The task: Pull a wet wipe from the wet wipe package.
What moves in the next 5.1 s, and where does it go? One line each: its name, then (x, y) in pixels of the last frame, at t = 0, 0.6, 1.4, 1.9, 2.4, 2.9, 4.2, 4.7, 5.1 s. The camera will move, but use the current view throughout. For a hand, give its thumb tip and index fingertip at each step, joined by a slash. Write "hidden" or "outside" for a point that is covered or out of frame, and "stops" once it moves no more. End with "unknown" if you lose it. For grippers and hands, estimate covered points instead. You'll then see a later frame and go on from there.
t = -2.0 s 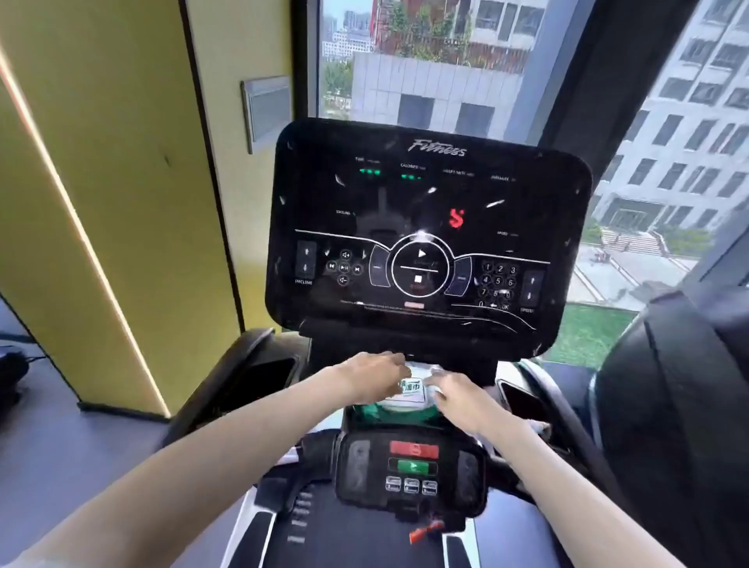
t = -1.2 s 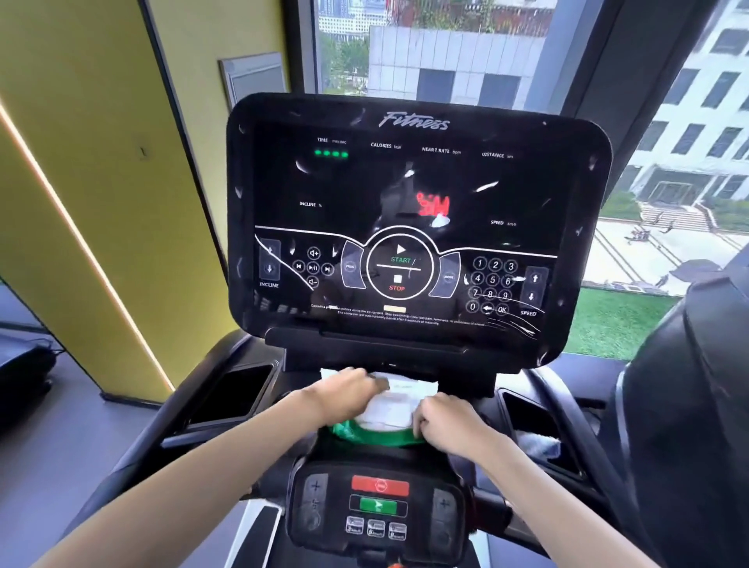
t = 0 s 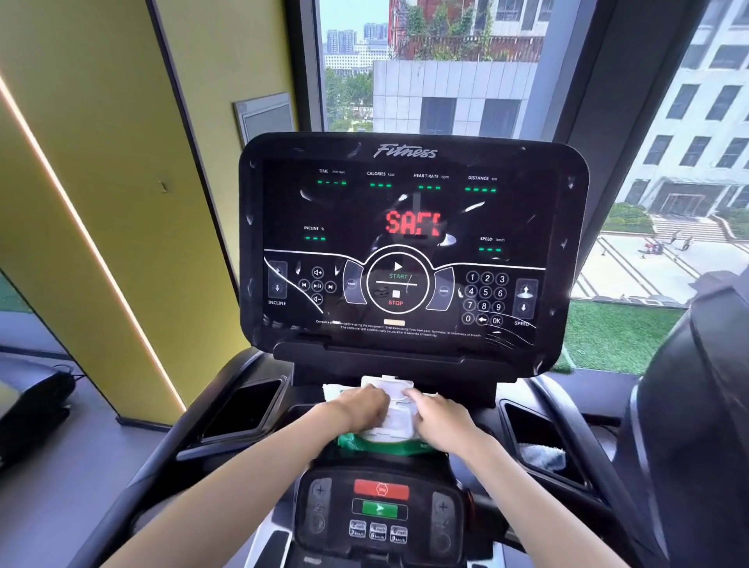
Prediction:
green and white wet wipe package: (384, 418) (381, 417) (382, 416) (382, 419) (389, 423) (389, 420) (406, 421) (398, 422) (395, 425)
white wet wipe: hidden hidden hidden hidden hidden hidden (391, 402) (360, 398) (374, 395)
left hand: (371, 416)/(376, 418) (372, 413)/(377, 416) (359, 407)/(373, 404) (366, 423)/(371, 401) (371, 426)/(375, 399) (370, 426)/(380, 401) (383, 395)/(381, 398) (359, 366)/(354, 372) (357, 352)/(356, 363)
right hand: (421, 410)/(404, 385) (405, 410)/(393, 405) (402, 417)/(387, 418) (378, 420)/(377, 429) (388, 423)/(381, 429) (389, 408)/(390, 421) (386, 410)/(409, 418) (386, 426)/(375, 404) (369, 404)/(379, 395)

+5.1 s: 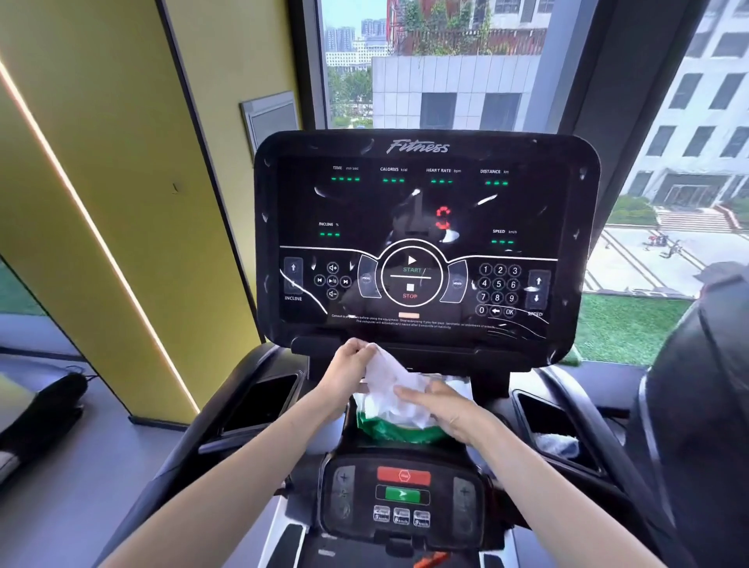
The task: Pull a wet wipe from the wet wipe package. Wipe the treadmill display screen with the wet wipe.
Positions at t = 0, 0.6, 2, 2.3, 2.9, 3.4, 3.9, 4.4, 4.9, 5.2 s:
white wet wipe: (392, 386) (386, 386) (348, 421) (345, 424) (353, 401) (366, 356) (362, 327) (361, 326) (350, 351) (353, 336)
left hand: (374, 345)/(373, 355) (357, 360)/(362, 363) (373, 391)/(393, 382) (373, 407)/(401, 409) (376, 358)/(394, 354) (348, 314)/(345, 314) (335, 266)/(327, 275) (302, 288)/(352, 313) (305, 336)/(322, 344) (305, 327)/(326, 332)
right hand: (388, 395)/(395, 386) (411, 388)/(411, 384) (444, 402)/(424, 404) (440, 420)/(409, 412) (387, 396)/(385, 380) (379, 332)/(385, 330) (434, 262)/(373, 291) (382, 306)/(368, 298) (388, 336)/(370, 336) (393, 316)/(372, 313)

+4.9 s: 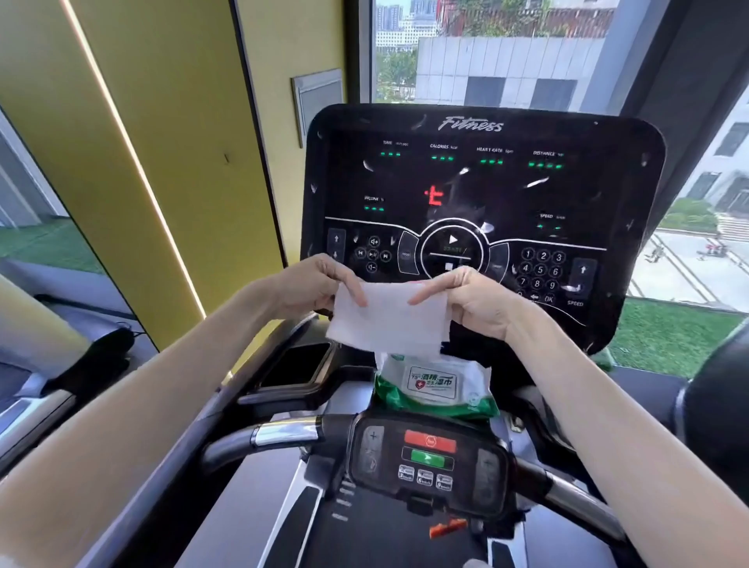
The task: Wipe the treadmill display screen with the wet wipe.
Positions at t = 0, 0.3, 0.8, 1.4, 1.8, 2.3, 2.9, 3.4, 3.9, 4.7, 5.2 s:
white wet wipe: (390, 317) (393, 304) (401, 305) (416, 271) (418, 279) (422, 278) (377, 268) (336, 230) (351, 216) (325, 174) (333, 143)
left hand: (347, 300)/(364, 307) (348, 292)/(369, 297) (395, 287)/(395, 291) (406, 255)/(419, 248) (389, 267)/(411, 272) (407, 267)/(416, 252) (375, 269)/(366, 249) (327, 230)/(341, 200) (336, 216)/(352, 188) (327, 171)/(326, 169) (321, 156)/(332, 141)
right hand: (427, 308)/(411, 305) (433, 289)/(414, 283) (428, 277)/(412, 273) (431, 271)/(419, 259) (441, 267)/(430, 260) (436, 253)/(422, 252) (387, 261)/(384, 253) (350, 226)/(347, 208) (358, 207)/(358, 201) (348, 190)/(348, 182) (354, 195)/(338, 153)

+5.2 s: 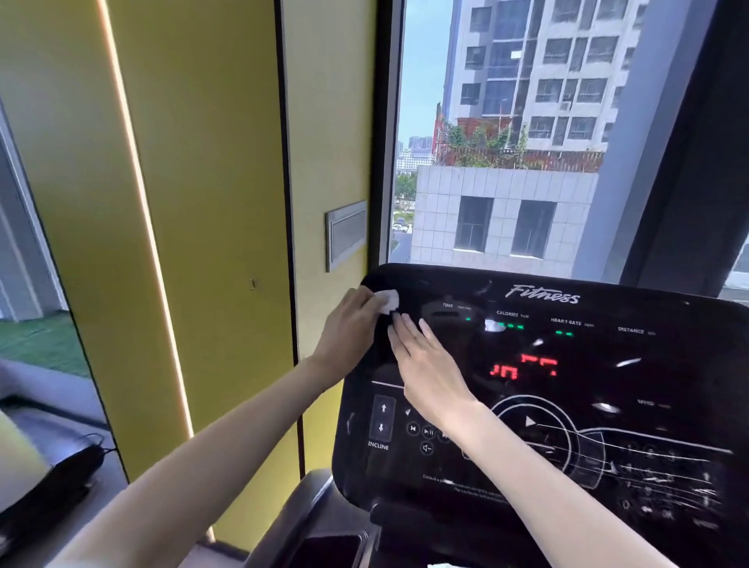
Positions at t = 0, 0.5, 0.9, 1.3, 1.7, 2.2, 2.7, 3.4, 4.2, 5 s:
white wet wipe: (386, 301) (380, 289) (378, 285) (380, 291) (377, 332) (372, 361) (365, 378) (362, 383) (360, 409) (362, 426)
left hand: (372, 313)/(384, 299) (373, 292)/(381, 287) (373, 291)/(377, 288) (378, 297)/(383, 294) (366, 332)/(375, 332) (360, 358)/(371, 360) (353, 370)/(366, 377) (347, 374)/(363, 380) (341, 397)/(364, 402) (346, 415)/(364, 418)
right hand: (410, 361)/(394, 315) (410, 368)/(398, 330) (415, 372)/(399, 330) (413, 377)/(402, 335) (406, 396)/(391, 355) (412, 403)/(394, 364) (414, 406)/(394, 365) (422, 410)/(395, 355) (418, 407)/(391, 361) (414, 409)/(390, 361)

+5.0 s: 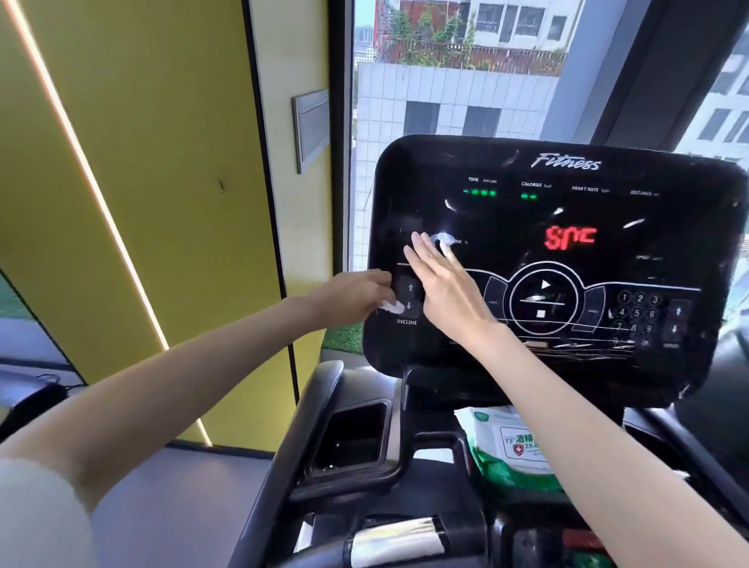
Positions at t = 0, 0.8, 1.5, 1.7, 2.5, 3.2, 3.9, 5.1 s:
white wet wipe: (392, 307) (385, 326) (392, 351) (377, 339) (390, 358) (369, 279) (396, 158) (443, 127)
left hand: (375, 299)/(392, 300) (359, 325)/(380, 322) (370, 362)/(385, 352) (368, 362)/(379, 347) (373, 375)/(384, 358) (365, 298)/(374, 283) (395, 172)/(391, 158) (439, 142)/(436, 135)
right hand: (442, 286)/(415, 243) (440, 370)/(421, 322) (438, 371)/(420, 322) (435, 368)/(421, 322) (439, 371)/(420, 322) (435, 359)/(423, 329) (474, 257)/(462, 213) (506, 233)/(487, 193)

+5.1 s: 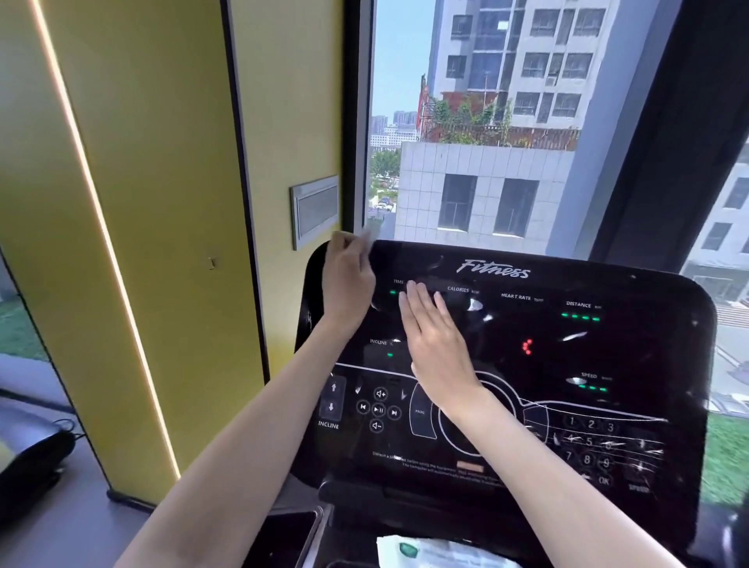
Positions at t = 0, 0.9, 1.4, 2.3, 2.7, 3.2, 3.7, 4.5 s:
white wet wipe: (370, 231) (403, 239) (382, 231) (412, 232) (456, 238) (417, 237) (499, 253) (483, 230)
left hand: (363, 245)/(365, 237) (392, 248)/(401, 236) (382, 241)/(384, 233) (411, 240)/(412, 246) (452, 252)/(456, 240) (416, 243)/(422, 255) (490, 263)/(491, 255) (489, 243)/(488, 236)
right hand: (428, 338)/(413, 294) (431, 341)/(412, 297) (500, 356)/(483, 292) (488, 335)/(483, 295) (483, 324)/(483, 294) (491, 343)/(484, 297) (573, 361)/(547, 301) (567, 377)/(543, 310)

